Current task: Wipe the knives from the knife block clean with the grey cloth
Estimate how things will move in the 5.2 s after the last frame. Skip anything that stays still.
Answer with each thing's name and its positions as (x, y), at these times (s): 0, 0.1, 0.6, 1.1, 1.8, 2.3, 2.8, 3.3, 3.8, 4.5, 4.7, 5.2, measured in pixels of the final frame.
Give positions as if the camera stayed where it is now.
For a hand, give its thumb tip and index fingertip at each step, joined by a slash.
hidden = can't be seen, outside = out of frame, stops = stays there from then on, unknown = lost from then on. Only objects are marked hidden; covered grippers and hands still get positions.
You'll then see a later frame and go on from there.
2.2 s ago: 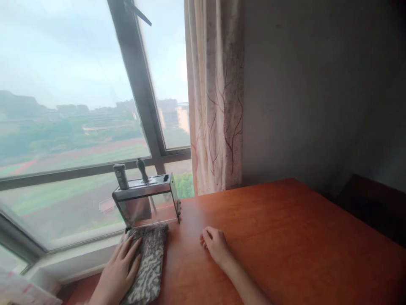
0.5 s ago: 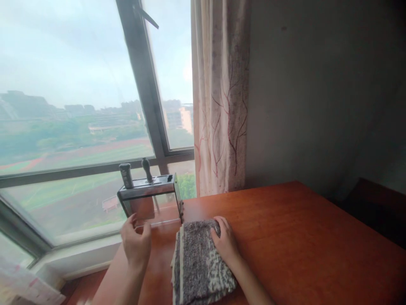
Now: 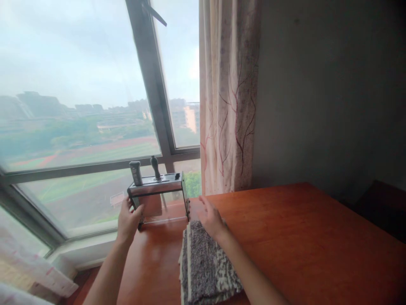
grey patterned cloth: (207, 263) (207, 263) (207, 263) (207, 263) (207, 263) (207, 263) (210, 258) (209, 252) (206, 251) (210, 247) stops
metal and clear knife block: (159, 201) (159, 201) (167, 201) (198, 198) (206, 195) stops
cleaver with black handle: (148, 201) (148, 201) (156, 201) (188, 198) (196, 196) (196, 194) (196, 194) (196, 194) (196, 194) (196, 193) (194, 192) (192, 166)
left hand: (143, 204)/(136, 193) (144, 204)/(136, 193) (150, 208)/(142, 194) (181, 209)/(176, 192) (189, 206)/(182, 188) (186, 209)/(181, 197) (196, 232)/(196, 231) (188, 229)/(183, 219) (192, 219)/(189, 211) (195, 166)/(192, 166) (193, 163)/(191, 164) (190, 142)/(187, 143)
right hand: (199, 210)/(199, 196) (192, 207)/(193, 192) (191, 206)/(192, 186) (219, 199)/(223, 185) (227, 197)/(229, 185) (229, 200)/(228, 194) (217, 233)/(219, 228) (221, 231)/(216, 222) (216, 235)/(207, 241) (218, 230)/(210, 234) stops

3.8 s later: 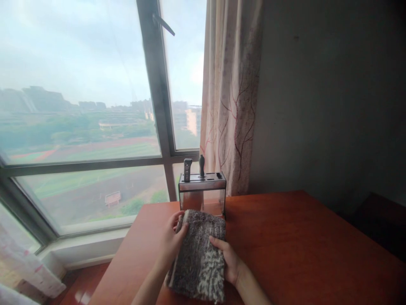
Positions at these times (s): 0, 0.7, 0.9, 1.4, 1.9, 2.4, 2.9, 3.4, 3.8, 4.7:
grey patterned cloth: (199, 254) (203, 250) (203, 249) (202, 250) (202, 250) (201, 251) (212, 243) (216, 243) (223, 242) (235, 239)
cleaver with black handle: (193, 197) (193, 196) (191, 195) (190, 169) (184, 155) (181, 165) (188, 196) (197, 223) (203, 227) (214, 226)
left hand: (188, 222)/(185, 213) (193, 169)/(190, 169) (192, 165)/(189, 166) (190, 146)/(187, 147) (178, 123)/(178, 124) (174, 133)/(172, 134) (161, 169)/(161, 169) (172, 214)/(169, 215) (170, 226)/(183, 224) (183, 228)/(189, 247)
right hand: (210, 239)/(201, 245) (213, 234)/(205, 238) (212, 234)/(205, 238) (210, 236)/(204, 239) (210, 236)/(204, 239) (210, 236)/(204, 239) (223, 232)/(213, 231) (226, 225)/(214, 222) (233, 224)/(221, 220) (251, 218)/(234, 213)

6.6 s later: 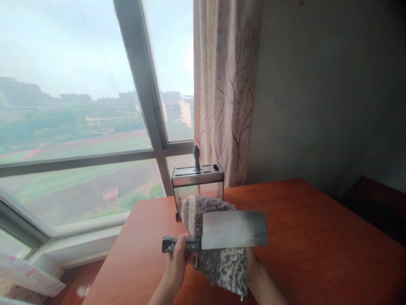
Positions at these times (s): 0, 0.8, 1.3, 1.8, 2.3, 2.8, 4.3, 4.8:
grey patterned cloth: (217, 250) (228, 240) (234, 235) (240, 232) (236, 232) (241, 233) (242, 228) (218, 242)
cleaver with black handle: (225, 231) (219, 226) (211, 218) (216, 216) (214, 216) (218, 217) (223, 214) (222, 215)
left hand: (185, 233)/(190, 252) (180, 227)/(185, 245) (177, 226)/(183, 241) (185, 224)/(194, 242) (183, 225)/(191, 238) (181, 233)/(194, 230) (182, 225)/(192, 226) (186, 225)/(194, 227)

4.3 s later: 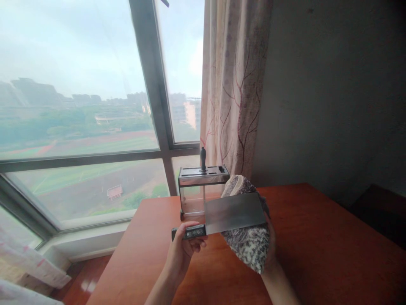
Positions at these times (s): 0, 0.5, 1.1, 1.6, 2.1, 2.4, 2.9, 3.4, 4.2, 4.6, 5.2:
grey patterned cloth: (246, 230) (222, 243) (249, 227) (256, 217) (233, 215) (226, 222) (249, 213) (248, 213) (248, 213) (215, 233) (250, 213)
cleaver with black handle: (227, 215) (227, 217) (220, 213) (218, 213) (213, 212) (216, 217) (215, 209) (213, 201) (221, 209) (226, 198) (220, 209)
left hand: (187, 224)/(197, 226) (191, 224)/(198, 227) (185, 220)/(195, 224) (183, 220)/(192, 221) (189, 224)/(197, 223) (191, 226)/(198, 230) (187, 224)/(197, 221) (186, 224)/(197, 217) (191, 227)/(202, 221) (190, 226)/(198, 221) (192, 226)/(202, 223)
right hand: (262, 214)/(244, 208) (234, 223)/(222, 225) (260, 209)/(245, 204) (260, 213)/(254, 206) (223, 228)/(227, 208) (211, 241)/(213, 216) (244, 220)/(254, 205) unknown

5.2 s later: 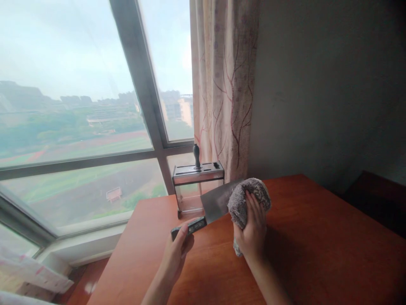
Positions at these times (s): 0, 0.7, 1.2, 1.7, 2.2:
grey patterned cloth: (246, 207) (223, 221) (227, 217) (227, 217) (245, 208)
cleaver with black handle: (216, 205) (220, 214) (213, 213) (215, 215) (220, 210)
left hand: (188, 224)/(199, 220) (200, 230)/(204, 223) (198, 229)/(203, 222) (199, 230)/(203, 221) (196, 230)/(201, 221)
right hand: (237, 214)/(246, 196) (218, 239)/(217, 208) (221, 233)/(221, 206) (226, 235)/(222, 207) (239, 215)/(244, 195)

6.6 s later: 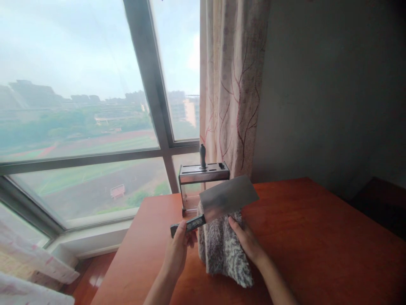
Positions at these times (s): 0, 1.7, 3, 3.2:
grey patterned cloth: (223, 244) (230, 234) (240, 221) (230, 227)
cleaver with black handle: (222, 201) (234, 203) (229, 206) (234, 206)
left hand: (185, 222)/(194, 232) (201, 231)/(204, 241) (193, 224)/(205, 227) (203, 227)/(210, 226)
right hand: (230, 220)/(226, 226) (232, 230)/(232, 217) (245, 218)/(240, 212) (234, 226)/(230, 219)

